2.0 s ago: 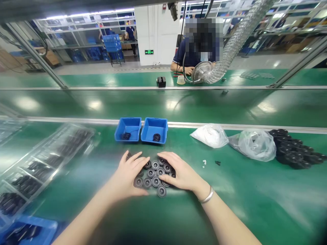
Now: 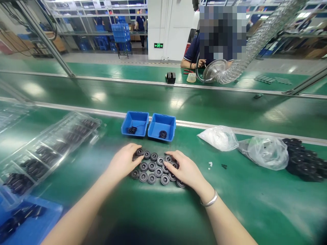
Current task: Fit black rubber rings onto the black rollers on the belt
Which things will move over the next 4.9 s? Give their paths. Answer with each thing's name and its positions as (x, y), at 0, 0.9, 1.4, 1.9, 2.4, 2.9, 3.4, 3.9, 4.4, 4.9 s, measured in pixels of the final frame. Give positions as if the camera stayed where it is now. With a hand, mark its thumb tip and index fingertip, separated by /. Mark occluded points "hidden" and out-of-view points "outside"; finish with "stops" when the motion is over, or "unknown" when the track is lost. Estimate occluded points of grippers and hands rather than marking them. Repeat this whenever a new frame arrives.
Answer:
cluster of black rollers: (154, 168) (151, 167) (157, 169) (153, 168) (152, 165) (151, 164) (151, 165) (147, 166) (143, 165) (143, 165)
left hand: (142, 155)/(142, 147) (135, 166)/(135, 154) (148, 168)/(148, 156) (134, 161)/(134, 152) (160, 195)/(160, 184) (157, 189)/(162, 186) (153, 193)/(160, 187) (138, 191)/(144, 184) (128, 205)/(135, 190) (129, 206)/(131, 188)
right hand: (166, 162)/(166, 154) (169, 167)/(169, 154) (166, 169)/(167, 152) (168, 173)/(167, 154) (168, 173)/(167, 154) (168, 174)/(167, 154) (168, 186)/(169, 158) (167, 180)/(164, 167) (150, 220)/(143, 199) (140, 208)/(133, 192)

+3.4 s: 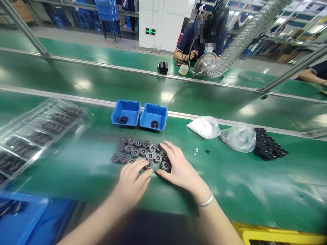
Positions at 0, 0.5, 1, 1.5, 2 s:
cluster of black rollers: (143, 152) (139, 154) (135, 153) stops
left hand: (145, 177)/(152, 171) (130, 176)/(137, 170) (121, 189)/(128, 175) (123, 190)/(124, 174) (125, 179)/(118, 153)
right hand: (159, 170)/(160, 145) (158, 165)/(156, 154) (143, 200)/(136, 183) (133, 191)/(126, 178) (137, 177)/(136, 161)

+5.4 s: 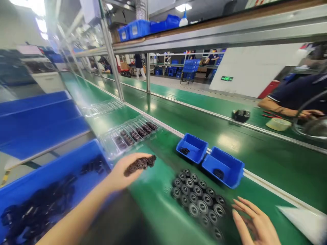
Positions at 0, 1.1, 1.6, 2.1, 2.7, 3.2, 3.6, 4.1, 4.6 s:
handful of black rubber rings: (140, 165) (193, 218) (193, 219) (188, 210) (188, 211) (188, 212) (187, 218) (186, 226) (188, 224)
left hand: (141, 171)/(148, 157) (186, 225)/(202, 203) (189, 230)/(204, 207) (182, 192)/(195, 202) (181, 192)/(201, 218) (182, 194)/(198, 211) (185, 205)/(196, 207) (195, 232)/(196, 223) (193, 225)/(193, 219)
right hand: (232, 214)/(231, 205) (242, 217)/(240, 205) (240, 216)/(237, 206) (240, 216)/(237, 207) (239, 216)/(235, 207) (239, 218)/(236, 210) (216, 226)/(204, 217) outside/(205, 234) outside/(210, 237)

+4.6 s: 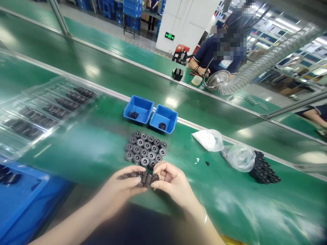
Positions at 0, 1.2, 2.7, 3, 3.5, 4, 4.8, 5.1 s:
handful of black rubber rings: (138, 178) (135, 175) (134, 169) (136, 168) (137, 166) (130, 160) (134, 160) (134, 163)
left hand: (142, 177)/(143, 171) (139, 174)/(142, 171) (139, 169)/(140, 167) (139, 167)/(140, 167) (138, 166)/(137, 164) (134, 161)/(132, 160) (138, 166)/(137, 159) (139, 168)/(136, 159)
right hand: (151, 187)/(155, 177) (165, 145)/(163, 137) (159, 142)/(155, 137) (159, 143)/(160, 132) (138, 178)/(140, 162) (156, 137)/(151, 132) (136, 178)/(137, 151) (136, 172)/(135, 160)

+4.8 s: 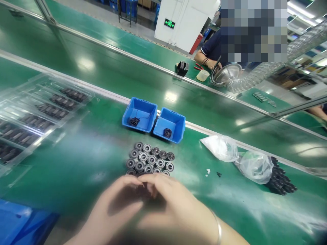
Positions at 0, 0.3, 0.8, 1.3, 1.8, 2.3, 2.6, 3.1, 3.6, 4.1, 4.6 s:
handful of black rubber rings: (137, 193) (137, 195) (123, 185) (124, 182) (123, 182) (123, 182) (123, 183) (123, 181) (125, 183) (124, 188) (113, 181)
left hand: (142, 200)/(140, 187) (144, 205)/(139, 189) (129, 190)/(130, 178) (131, 187)/(131, 176) (131, 188)/(131, 177) (131, 187)/(131, 176) (130, 186)/(132, 176) (131, 186)/(131, 176) (132, 188)/(132, 178) (136, 188)/(136, 183) (123, 181)/(125, 174)
right hand: (142, 223)/(141, 180) (140, 209)/(138, 188) (150, 149)/(143, 143) (148, 150)/(141, 144) (148, 149)/(141, 143) (149, 150)/(141, 144) (148, 150)/(140, 145) (148, 157)/(143, 144) (143, 169)/(142, 157) (133, 207)/(133, 179) (140, 182)/(133, 174)

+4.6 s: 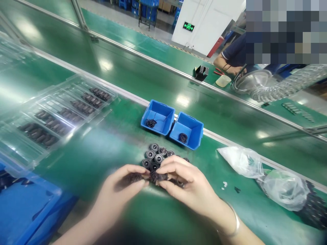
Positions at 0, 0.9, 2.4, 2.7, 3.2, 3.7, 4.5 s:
handful of black rubber rings: (134, 179) (127, 165) (128, 166) (128, 165) (128, 172) (129, 182) hidden
small stack of black rubber rings: (160, 178) (158, 145) (163, 150) (165, 150) (160, 161) (152, 174) (172, 162)
left hand: (143, 181)/(144, 174) (129, 162)/(130, 159) (131, 161)/(133, 160) (132, 162)/(133, 161) (141, 168)/(143, 166) (142, 174)/(147, 175) (148, 121)/(148, 122)
right hand: (161, 185)/(156, 176) (157, 148)/(150, 144) (164, 154)/(159, 147) (166, 154)/(162, 148) (159, 166)/(159, 158) (150, 179)/(151, 172) (171, 168)/(171, 161)

